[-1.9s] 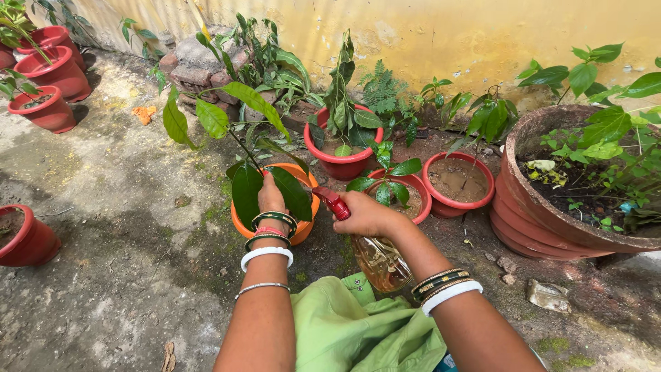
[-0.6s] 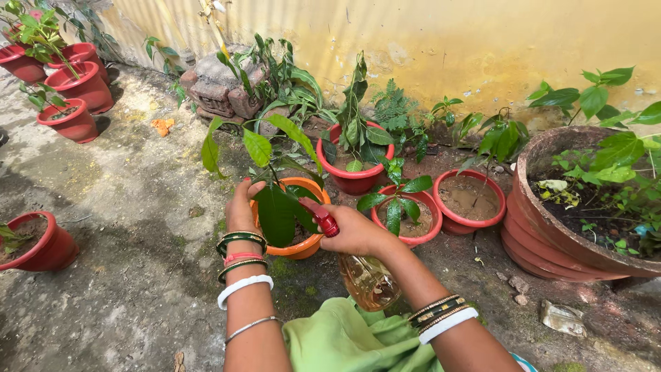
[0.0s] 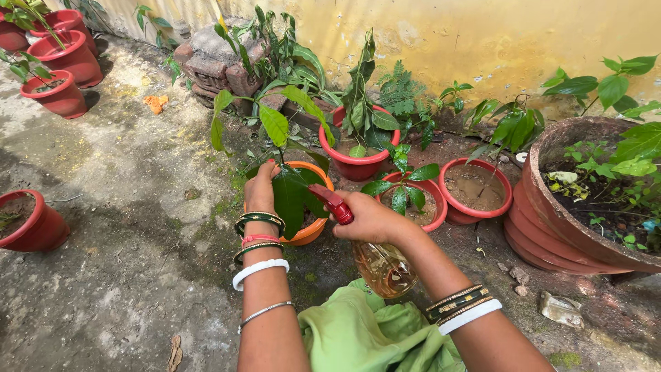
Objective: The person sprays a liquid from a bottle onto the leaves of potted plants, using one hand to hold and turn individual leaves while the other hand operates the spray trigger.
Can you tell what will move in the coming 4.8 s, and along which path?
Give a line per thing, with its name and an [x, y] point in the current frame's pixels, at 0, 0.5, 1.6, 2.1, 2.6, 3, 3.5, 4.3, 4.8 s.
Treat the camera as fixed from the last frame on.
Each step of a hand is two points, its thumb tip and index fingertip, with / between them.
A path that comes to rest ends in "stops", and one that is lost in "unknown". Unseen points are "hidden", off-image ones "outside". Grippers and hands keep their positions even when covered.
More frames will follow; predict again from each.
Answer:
clear spray bottle with red trigger: [374, 253] [379, 256] [356, 245] [354, 223] [361, 219] [375, 221] [401, 215] [361, 207] [366, 205]
left hand: [269, 162]/[279, 169] [262, 160]/[273, 168] [252, 157]/[261, 160] [234, 129]/[246, 130] [211, 110]/[247, 115] [214, 110]/[247, 112] [198, 159]/[232, 155] [282, 226]/[268, 249] [293, 230]/[269, 248]
right hand: [336, 233]/[331, 210] [341, 240]/[333, 217] [317, 211]/[312, 185] [316, 180]/[307, 134] [301, 183]/[290, 132] [317, 185]/[306, 143] [348, 173]/[334, 134] [314, 174]/[308, 133] [325, 170]/[321, 146]

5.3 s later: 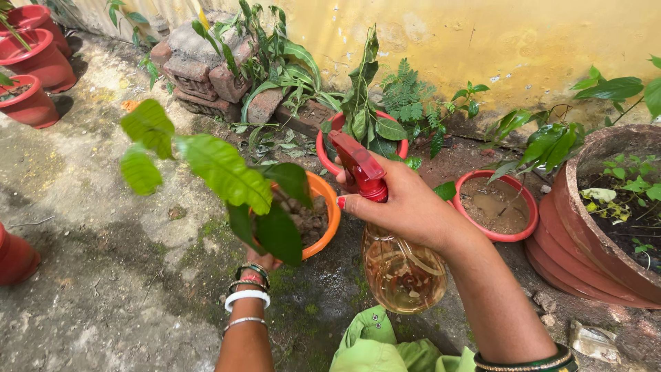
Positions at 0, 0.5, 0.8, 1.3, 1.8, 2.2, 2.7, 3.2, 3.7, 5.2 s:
clear spray bottle with red trigger: [397, 248] [407, 249] [403, 251] [406, 253] [410, 250] [393, 258] [354, 285] [363, 293] [362, 277] [383, 280]
orange pot with leafy sapling: [291, 214] [289, 204] [285, 201] [285, 204] [306, 199] [305, 224] [297, 239] [297, 255] [298, 251] [291, 245]
left hand: [275, 217]/[264, 201] [260, 216]/[240, 204] [278, 225]/[258, 228] [288, 221]/[276, 222] [290, 203]/[285, 198] [284, 254]/[283, 253] [181, 225]/[182, 227] [243, 174]/[222, 171] [272, 158]/[247, 153] [262, 186]/[232, 188]
right hand: [346, 205]/[340, 161] [357, 204]/[354, 159] [351, 206]/[351, 180] [355, 205]/[355, 177] [358, 206]/[360, 174] [339, 219]/[337, 174] [300, 246]/[305, 217] [309, 259]/[303, 209] [313, 245]/[305, 194] [331, 248]/[329, 216]

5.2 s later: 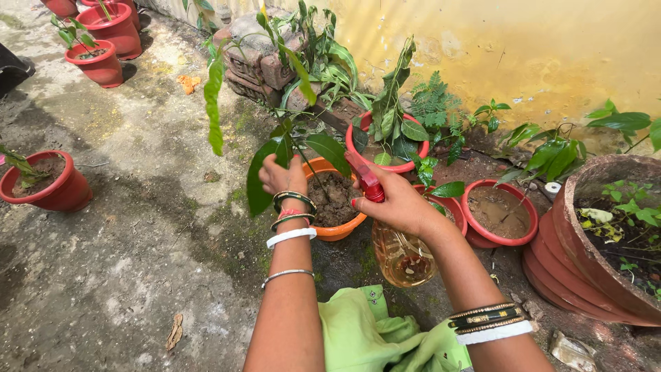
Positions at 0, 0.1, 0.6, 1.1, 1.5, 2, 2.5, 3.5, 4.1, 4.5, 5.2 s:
clear spray bottle with red trigger: [397, 239] [399, 239] [402, 242] [410, 248] [415, 250] [406, 242] [389, 235] [400, 236] [403, 239] [405, 239] [388, 228]
orange pot with leafy sapling: [325, 198] [328, 196] [330, 199] [330, 199] [333, 194] [337, 191] [338, 192] [340, 192] [339, 190] [338, 191] [334, 193]
left hand: [298, 159]/[272, 157] [286, 158]/[252, 154] [316, 161]/[316, 156] [312, 163]/[313, 157] [309, 169]/[310, 162] [288, 164]/[269, 156] [318, 146]/[325, 143] [293, 147]/[307, 150] [292, 144]/[306, 149] [288, 146]/[300, 148] [278, 123]/[276, 124]
right hand: [357, 206]/[358, 182] [357, 206]/[359, 184] [360, 210]/[357, 184] [365, 218]/[365, 200] [372, 226]/[361, 193] [367, 212]/[369, 198] [352, 204]/[348, 177] [362, 203]/[362, 179] [367, 205]/[369, 183] [371, 205]/[371, 184] [351, 188]/[353, 168]

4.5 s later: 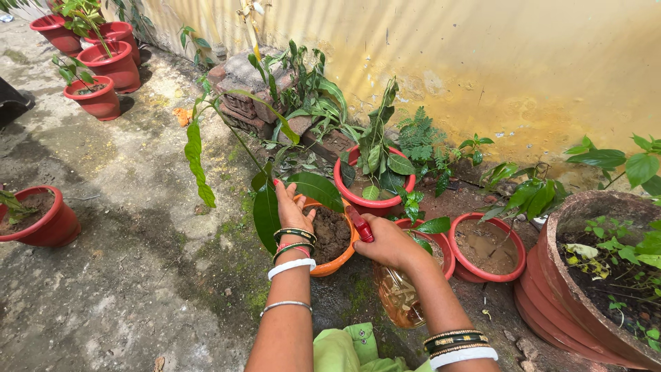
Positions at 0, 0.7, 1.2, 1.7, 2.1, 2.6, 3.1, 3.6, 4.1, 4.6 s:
clear spray bottle with red trigger: [393, 281] [374, 272] [370, 269] [374, 265] [366, 258] [385, 268] [385, 277] [401, 275] [419, 277] [422, 279]
left hand: [276, 184]/[290, 184] [266, 162]/[265, 162] [261, 134]/[256, 138] [228, 85]/[252, 85] [269, 145]/[272, 137] [266, 152]/[263, 148] [290, 147]/[287, 143] [295, 144]/[294, 142] [286, 145]/[289, 141] [279, 145]/[287, 143]
right hand: [357, 246]/[359, 223] [336, 231]/[339, 209] [332, 229]/[335, 207] [336, 222]/[339, 194] [317, 215]/[314, 172] [336, 232]/[326, 187] [334, 241]/[325, 203] [353, 236]/[341, 189] [372, 238]/[362, 191] [373, 237]/[369, 216]

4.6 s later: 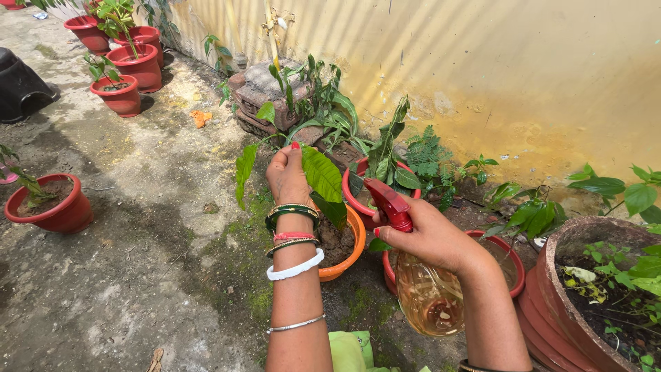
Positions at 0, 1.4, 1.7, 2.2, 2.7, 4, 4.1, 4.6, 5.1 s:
clear spray bottle with red trigger: [422, 277] [392, 238] [396, 243] [408, 261] [415, 266] [400, 273] [396, 276] [382, 282] [386, 282]
left hand: [295, 147]/[302, 145] [309, 146]/[298, 134] [319, 159]/[317, 160] [312, 147]/[315, 140] [316, 152]/[315, 142] [253, 174]/[224, 181] [250, 184]/[237, 192] [286, 198]/[273, 192] [303, 200]/[298, 193]
right hand: [380, 235]/[376, 217] [376, 194]/[382, 159] [372, 199]/[382, 154] [368, 222]/[362, 193] [376, 230]/[368, 197] [361, 238]/[359, 217] [357, 239]/[358, 223] [344, 252]/[340, 227] [350, 250]/[350, 234]

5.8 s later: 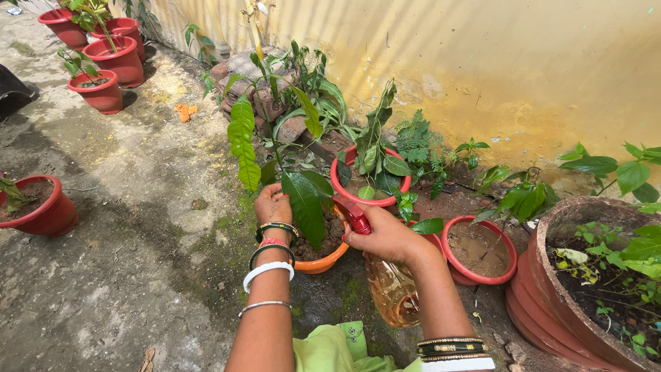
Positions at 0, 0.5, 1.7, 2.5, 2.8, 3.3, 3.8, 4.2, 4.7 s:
clear spray bottle with red trigger: [386, 275] [391, 274] [386, 268] [376, 267] [377, 266] [377, 265] [379, 265] [380, 265] [377, 271]
left hand: [287, 195]/[284, 185] [298, 204]/[294, 200] [278, 192]/[256, 184] [286, 168]/[267, 167] [272, 173]/[262, 173] [278, 166]/[278, 171] [290, 170]/[287, 174] stops
right hand: [347, 239]/[344, 223] [353, 237]/[348, 217] [347, 234]/[343, 212] [338, 232]/[332, 203] [338, 232]/[333, 204] [341, 229]/[341, 215] [340, 230]/[335, 206] [343, 226]/[336, 205] [333, 233]/[325, 211]

